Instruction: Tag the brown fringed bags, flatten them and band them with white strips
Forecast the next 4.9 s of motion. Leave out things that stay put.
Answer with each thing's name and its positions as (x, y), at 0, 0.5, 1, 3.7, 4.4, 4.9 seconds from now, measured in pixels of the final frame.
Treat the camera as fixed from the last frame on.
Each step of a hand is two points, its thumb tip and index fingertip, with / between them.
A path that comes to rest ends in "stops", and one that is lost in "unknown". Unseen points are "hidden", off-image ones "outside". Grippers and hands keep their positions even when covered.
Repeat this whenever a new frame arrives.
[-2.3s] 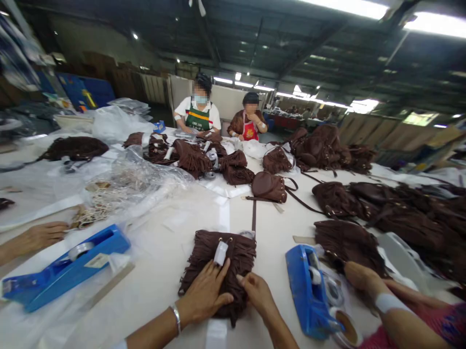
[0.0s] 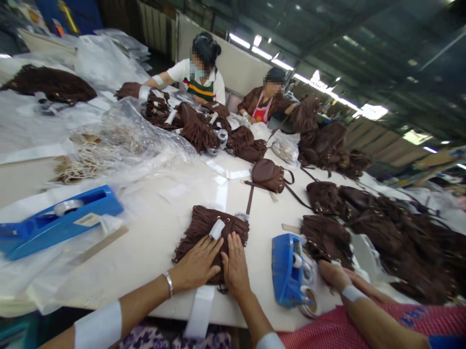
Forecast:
brown fringed bag: (213, 244) (212, 241) (201, 238) hidden hidden (208, 216)
kraft hang tag with string: hidden hidden hidden hidden (109, 181) (145, 175)
left hand: (220, 269)/(225, 242) (219, 270)/(227, 246) (218, 269)/(223, 250) (52, 169)/(49, 173) (108, 182)/(107, 190) (119, 173)/(120, 174)
right hand: (226, 254)/(230, 236) (233, 251)/(237, 233) (226, 255)/(240, 235) (129, 162)/(127, 163) (92, 165)/(107, 178) (127, 167)/(134, 173)

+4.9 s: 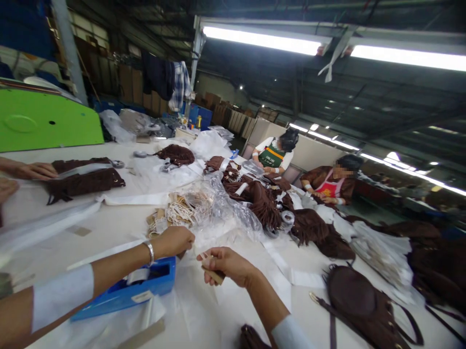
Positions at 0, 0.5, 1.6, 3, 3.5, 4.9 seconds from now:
brown fringed bag: (253, 340) (253, 340) (253, 340) (253, 340) (253, 340) outside
kraft hang tag with string: (215, 275) (228, 254) (208, 232) (166, 270) outside (292, 325)
kraft hang tag with string: hidden hidden hidden (172, 274) (174, 305) (174, 305)
right hand: (204, 264)/(202, 261) (218, 238)/(217, 246) (202, 219)/(203, 222) (231, 238)/(230, 235) (289, 334)/(280, 313) (270, 325)/(269, 328)

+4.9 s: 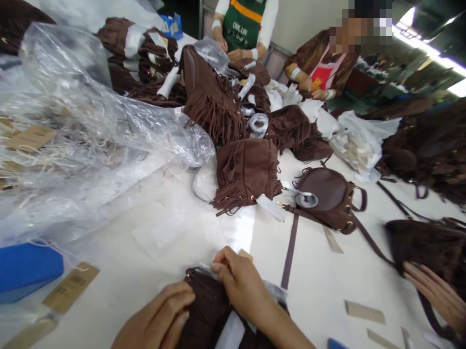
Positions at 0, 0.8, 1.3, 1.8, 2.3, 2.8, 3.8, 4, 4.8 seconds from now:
brown fringed bag: (215, 318) (205, 312) (201, 313) (198, 311) (194, 309) (193, 305) (189, 302) (186, 304) (181, 301)
kraft hang tag with string: (245, 256) (243, 248) (239, 250) (238, 248) (234, 249) (234, 247) (229, 247) stops
right hand: (216, 266)/(214, 270) (212, 267)/(212, 273) (204, 275)/(203, 278) (201, 275)/(197, 279) (193, 275)/(194, 281) (192, 276)/(192, 284) (201, 271)/(195, 279) (194, 276)/(185, 277) (184, 281)/(182, 277)

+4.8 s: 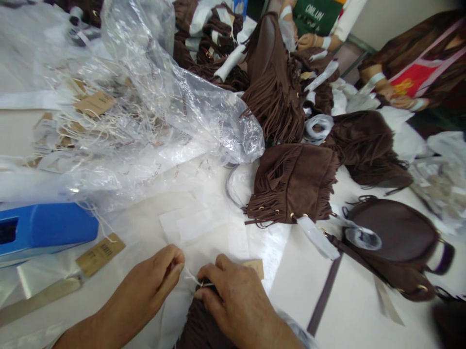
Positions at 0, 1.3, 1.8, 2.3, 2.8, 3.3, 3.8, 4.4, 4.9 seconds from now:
brown fringed bag: (202, 330) (210, 326) (221, 324) (231, 322) stops
kraft hang tag with string: (253, 269) hidden hidden hidden (225, 256) (222, 261) (228, 265) (210, 263) (203, 265)
left hand: (180, 266)/(180, 267) (191, 266)/(188, 277) (190, 277)/(184, 279) (191, 276)/(192, 283) (187, 264)/(185, 281) (182, 265)/(186, 271) (194, 268)/(200, 252) (201, 268)/(202, 251) (204, 266)/(206, 251)
right hand: (202, 291)/(200, 283) (205, 275)/(198, 277) unknown

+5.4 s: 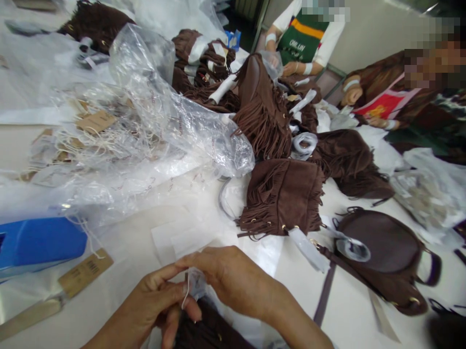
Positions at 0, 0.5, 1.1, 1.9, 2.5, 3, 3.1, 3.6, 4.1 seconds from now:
kraft hang tag with string: (195, 283) (189, 277) (192, 285) (191, 273) (187, 279) (185, 272) (184, 271) (182, 275) (178, 277)
left hand: (195, 276)/(201, 269) (195, 277)/(204, 270) (197, 282)/(198, 283) (195, 284)/(194, 288) (194, 278)/(194, 291) (188, 285)/(188, 291) (188, 285)/(187, 290) (186, 286)/(190, 287) (188, 284)/(181, 291)
right hand: (203, 273)/(176, 269) (200, 272)/(183, 271) (203, 283)/(172, 280) (206, 263)/(196, 263) (201, 288)/(195, 288) (186, 291)/(182, 286) (187, 291)/(182, 287) (193, 286)/(187, 286) (191, 288)/(186, 289)

